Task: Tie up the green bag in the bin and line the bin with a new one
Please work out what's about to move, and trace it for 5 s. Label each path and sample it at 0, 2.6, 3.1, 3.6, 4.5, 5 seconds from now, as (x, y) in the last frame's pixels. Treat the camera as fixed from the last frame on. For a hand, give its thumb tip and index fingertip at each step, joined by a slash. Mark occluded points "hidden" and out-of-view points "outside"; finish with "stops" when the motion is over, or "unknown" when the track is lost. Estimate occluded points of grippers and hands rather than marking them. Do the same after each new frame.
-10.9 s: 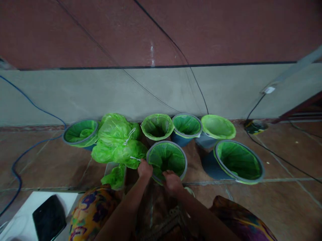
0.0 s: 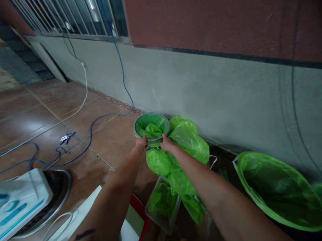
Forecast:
dark blue bin: (151, 130) hidden outside outside stops
grey plastic bin ring: (151, 127) hidden outside stops
green drawstring bag with rubbish: (151, 130) hidden outside outside outside outside

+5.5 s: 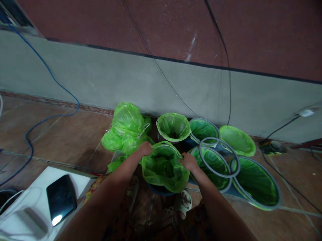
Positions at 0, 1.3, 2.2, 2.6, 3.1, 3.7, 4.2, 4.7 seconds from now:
green drawstring bag with rubbish: (165, 167) (165, 164) (165, 165) (164, 164) (165, 163) (165, 163) (168, 159) (170, 160)
left hand: (153, 145)/(152, 145) (146, 146)/(147, 145) (166, 145)/(167, 145) (160, 141)/(164, 140) (164, 142)/(166, 141) (171, 138)/(173, 137) (170, 181)/(168, 172) (165, 159)/(166, 159)
right hand: (179, 160)/(180, 159) (179, 150)/(179, 151) (178, 151)/(178, 155) (180, 151)/(179, 154) (181, 152)/(180, 153) (184, 165)/(182, 162) (185, 153)/(188, 151) (188, 150)/(190, 147)

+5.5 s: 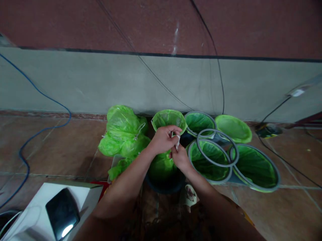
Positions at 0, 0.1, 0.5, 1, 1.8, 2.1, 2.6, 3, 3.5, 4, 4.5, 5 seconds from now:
green drawstring bag with rubbish: (163, 165) (163, 163) (162, 164) (166, 166) (168, 169) (166, 167) (166, 166) (168, 167) (169, 163) (168, 162) (167, 162) (168, 165)
left hand: (177, 137)/(181, 132) (169, 132)/(172, 126) (179, 129)/(180, 125) (179, 149)/(179, 153) (184, 159)/(184, 163) (176, 149)/(178, 154) (177, 152)/(179, 152) (178, 147)/(181, 148) (176, 145)/(178, 148) (167, 147)/(170, 149) (174, 143)/(174, 148) (181, 149)/(179, 150)
right hand: (171, 146)/(169, 146) (175, 145)/(173, 143) (165, 149)/(163, 150) (183, 138)/(180, 142) (185, 136)/(179, 138) (177, 146)/(177, 150) (179, 148)/(179, 150) (178, 152)/(177, 151) (183, 144)/(180, 147) (189, 146)/(191, 152) (183, 140)/(186, 149) (183, 135)/(174, 142)

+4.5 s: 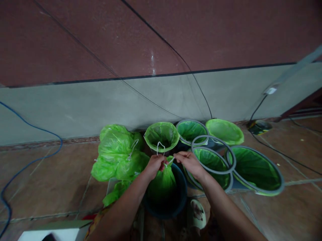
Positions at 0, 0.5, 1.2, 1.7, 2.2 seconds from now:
left hand: (167, 158)/(168, 163) (175, 164)/(173, 166) (168, 164)/(167, 164) (168, 161)/(170, 155) (166, 164)/(167, 166)
right hand: (175, 154)/(179, 163) (173, 149)/(167, 157) (170, 164)/(172, 169) (170, 163)/(169, 166) (176, 163)/(175, 166)

